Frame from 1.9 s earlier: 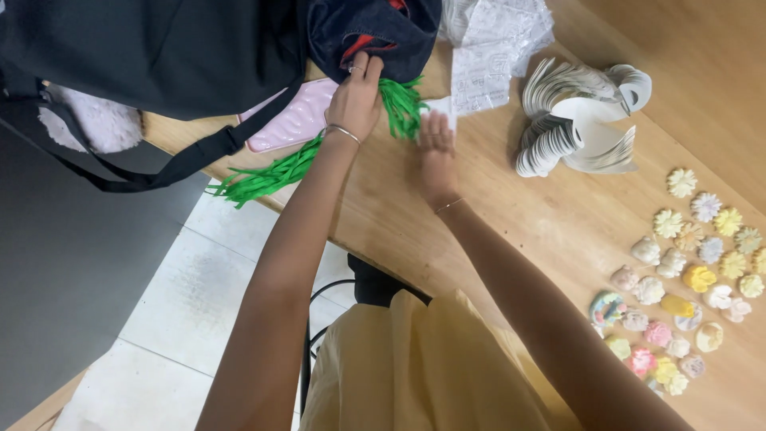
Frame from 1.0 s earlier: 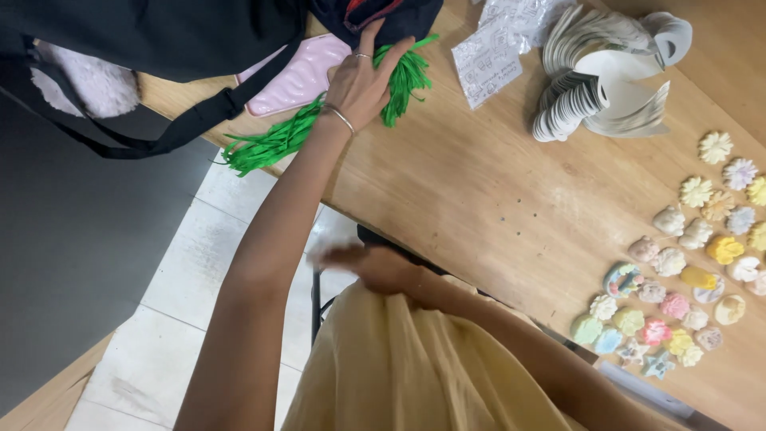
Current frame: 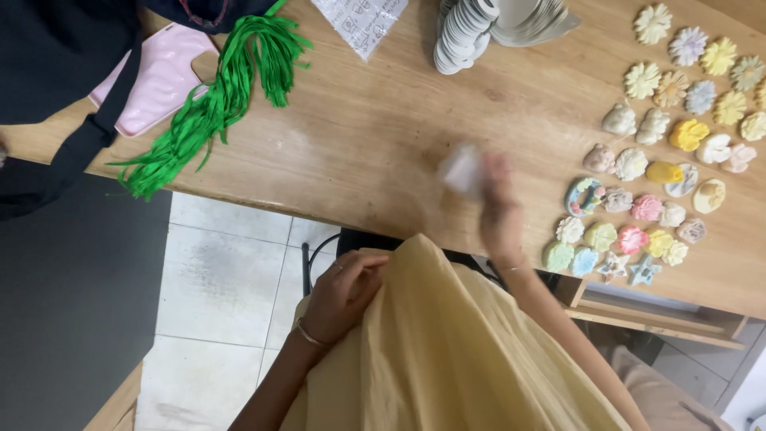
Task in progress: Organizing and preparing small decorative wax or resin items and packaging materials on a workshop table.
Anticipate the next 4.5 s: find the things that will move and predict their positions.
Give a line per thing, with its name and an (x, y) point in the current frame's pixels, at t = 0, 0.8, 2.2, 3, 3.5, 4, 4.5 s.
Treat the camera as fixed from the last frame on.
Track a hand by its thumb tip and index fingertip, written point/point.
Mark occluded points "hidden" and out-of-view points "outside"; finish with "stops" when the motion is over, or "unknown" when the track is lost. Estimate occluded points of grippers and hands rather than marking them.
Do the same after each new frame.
white tissue: (463, 170) (325, 290) (530, 193) (534, 184) (540, 186) (544, 185) (538, 180)
left hand: (379, 273)/(381, 259) (417, 310)/(419, 302) (413, 215)/(403, 208) stops
right hand: (489, 189)/(488, 160) (363, 286)/(331, 270) (547, 203)/(544, 197) (550, 193)/(548, 188) (556, 194)/(554, 191) (561, 194)/(559, 190) (556, 189)/(553, 184)

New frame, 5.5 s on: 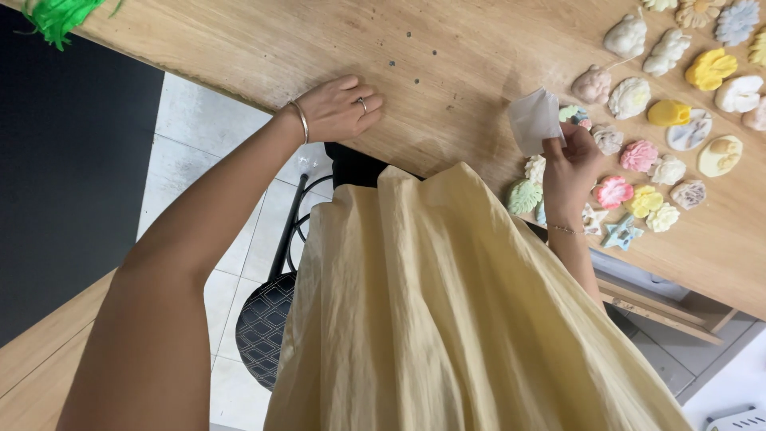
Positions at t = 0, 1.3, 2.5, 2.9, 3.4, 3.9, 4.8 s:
white tissue: (535, 121) (523, 127) (410, 95) (315, 145) (451, 35) outside outside
bundle of green ribbons: (62, 17) (62, 17) (62, 17) (62, 17) (62, 17) (62, 17) outside
left hand: (363, 117)/(367, 110) (339, 61)/(343, 63) (130, 186)/(117, 185) (202, 193)/(195, 196) (275, 157)/(275, 174) (245, 119)/(233, 122) outside
right hand: (549, 133)/(549, 128) (538, 137)/(538, 133) (397, 119)/(395, 92) (347, 155)/(339, 138) (442, 74)/(458, 35) (522, 5)/(538, 2) (384, 27)/outside

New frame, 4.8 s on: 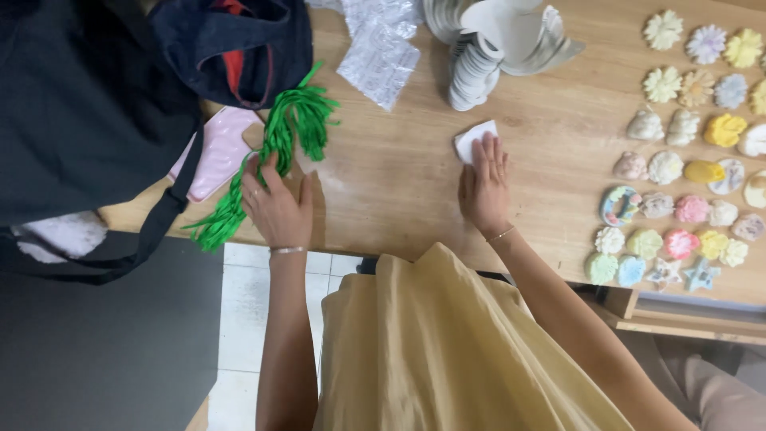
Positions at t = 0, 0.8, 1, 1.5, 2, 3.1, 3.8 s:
white tissue: (475, 141) (373, 123) (347, 126) (346, 168) (345, 216) (486, 223) (558, 232)
bundle of green ribbons: (273, 150) (258, 117) (276, 114) (271, 140) (252, 144) (264, 166) (264, 166)
pink phone case: (219, 152) (197, 168) (192, 171) (204, 160) (185, 161) (222, 161) (222, 161)
left hand: (312, 174)/(275, 154) (256, 122)/(234, 107) (227, 106)/(218, 96) (243, 110)/(235, 99) (271, 148)/(213, 116) (485, 214)/(472, 223) (559, 217)/(540, 224)
right hand: (462, 169)/(476, 140) (384, 152)/(367, 122) (361, 156)/(338, 125) (279, 273)/(250, 268) (359, 210)/(348, 209) (486, 218)/(485, 221) (569, 231)/(558, 231)

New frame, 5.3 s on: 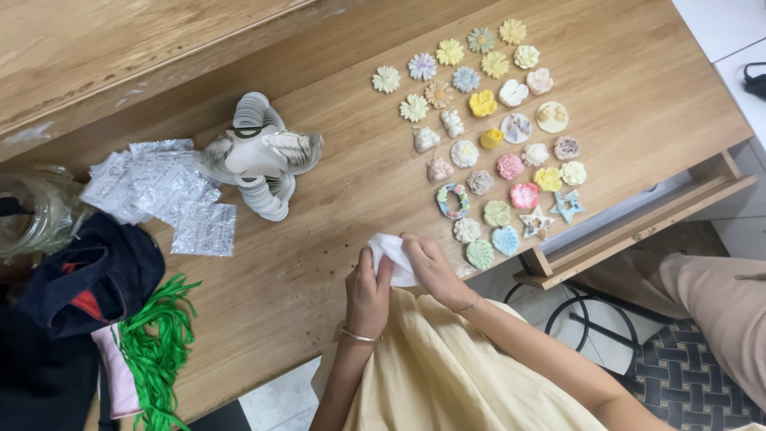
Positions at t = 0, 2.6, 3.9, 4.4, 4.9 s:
white tissue: (391, 259) (387, 151) (434, 196) (444, 217) (412, 197)
right hand: (406, 242)/(398, 254) (390, 147)/(391, 140) (429, 208)/(436, 211) (444, 230)/(450, 230) (418, 205)/(426, 202)

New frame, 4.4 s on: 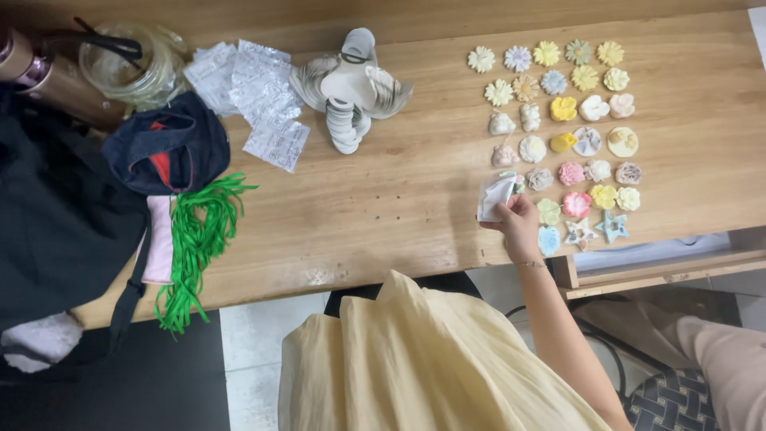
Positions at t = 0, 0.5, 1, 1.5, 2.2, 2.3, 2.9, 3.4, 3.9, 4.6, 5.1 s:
white tissue: (497, 198) (471, 171) (458, 64) (427, 66) (427, 66) (427, 66) (425, 63) hidden hidden (506, 266) (478, 223)
stack of white petal-shaped paper box blanks: (349, 89) (349, 89) (349, 89) (357, 95) (308, 200) (293, 216) (276, 225) stops
right hand: (496, 207)/(503, 207) (480, 177)/(488, 176) (464, 75)/(472, 68) (456, 191)/(453, 180) (444, 207)/(439, 202) (437, 188)/(434, 179) (418, 77)/(434, 50) (339, 73)/(342, 62) (361, 78)/(351, 73) (509, 274)/(505, 270) (484, 235)/(478, 223)

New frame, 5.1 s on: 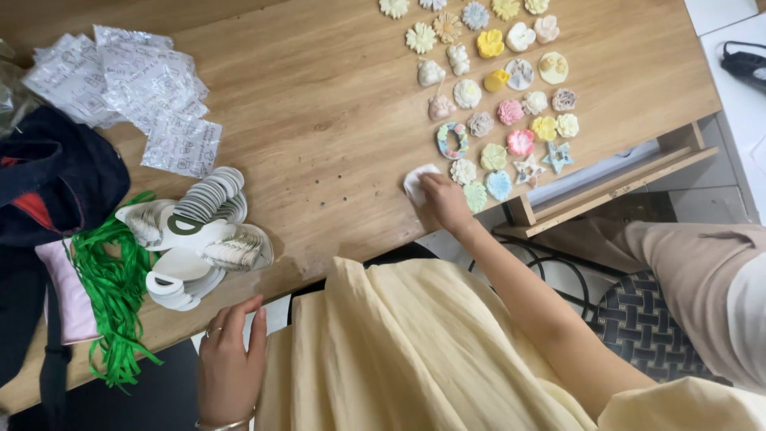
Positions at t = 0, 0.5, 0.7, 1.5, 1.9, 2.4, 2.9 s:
white tissue: (419, 183) (442, 202) (377, 116) outside hidden hidden hidden
left hand: (261, 315)/(257, 303) (311, 273)/(300, 245) (324, 253)/(300, 204) (278, 272)/(268, 256) (195, 284)/(200, 288) (238, 257)/(205, 252) (221, 277)/(197, 267)
right hand: (428, 194)/(419, 183) (472, 205)/(466, 203) (439, 131)/(434, 118) outside (254, 154)/(247, 159) (222, 246)/(183, 254) (225, 243)/(220, 239)

